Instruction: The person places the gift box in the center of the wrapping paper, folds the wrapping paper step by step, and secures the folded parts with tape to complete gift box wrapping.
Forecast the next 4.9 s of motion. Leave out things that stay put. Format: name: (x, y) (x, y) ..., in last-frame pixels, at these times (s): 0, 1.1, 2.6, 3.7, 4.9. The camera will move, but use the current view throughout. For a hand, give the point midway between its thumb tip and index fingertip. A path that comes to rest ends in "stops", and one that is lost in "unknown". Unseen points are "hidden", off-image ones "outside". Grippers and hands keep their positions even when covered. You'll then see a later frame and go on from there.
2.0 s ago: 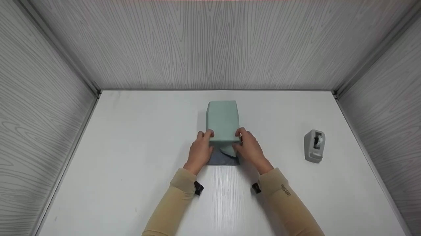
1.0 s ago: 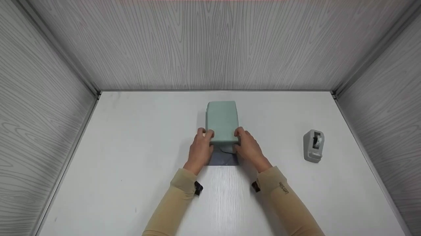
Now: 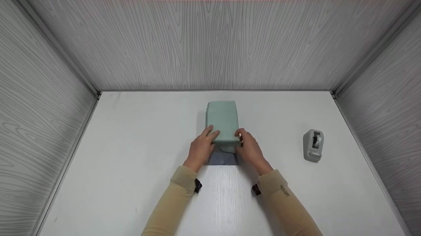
right hand: (234, 137) (238, 145) (228, 136) (228, 130) (230, 134)

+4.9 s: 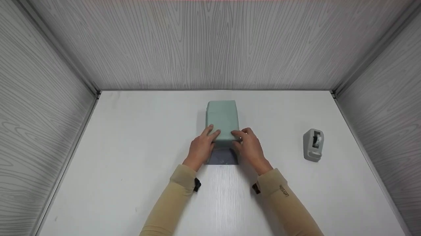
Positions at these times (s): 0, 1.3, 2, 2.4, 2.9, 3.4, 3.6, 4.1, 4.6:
right hand: (230, 134) (226, 136) (232, 136) (233, 141) (234, 143) (233, 146) (233, 146) (233, 150) (234, 152)

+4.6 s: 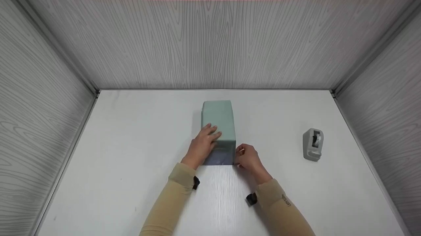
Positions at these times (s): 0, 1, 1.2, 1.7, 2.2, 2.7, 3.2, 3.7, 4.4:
right hand: (233, 152) (228, 149) (226, 148) (224, 153) (224, 154) (224, 152) (225, 153) (223, 157) (213, 177)

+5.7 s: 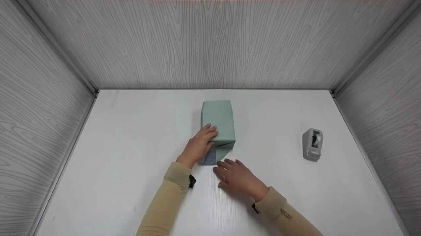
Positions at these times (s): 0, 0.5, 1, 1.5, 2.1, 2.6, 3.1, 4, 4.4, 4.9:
right hand: (214, 174) (213, 173) (225, 147) (226, 137) (224, 134) stops

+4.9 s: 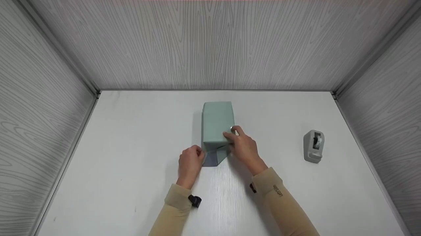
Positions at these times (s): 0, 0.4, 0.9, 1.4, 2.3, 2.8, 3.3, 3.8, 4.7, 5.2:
left hand: (199, 149) (199, 150) (198, 152) (200, 153) (210, 156) (211, 155) (211, 155) (214, 154) (213, 158) (216, 155)

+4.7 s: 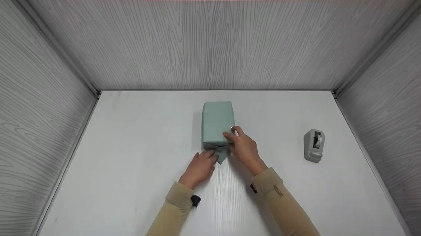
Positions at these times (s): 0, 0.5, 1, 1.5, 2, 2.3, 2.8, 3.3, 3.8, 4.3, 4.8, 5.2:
left hand: (213, 158) (216, 155) (218, 159) (216, 158) (216, 158) (217, 158) (217, 158) (216, 160) (216, 164) (217, 164) (218, 165) (211, 161)

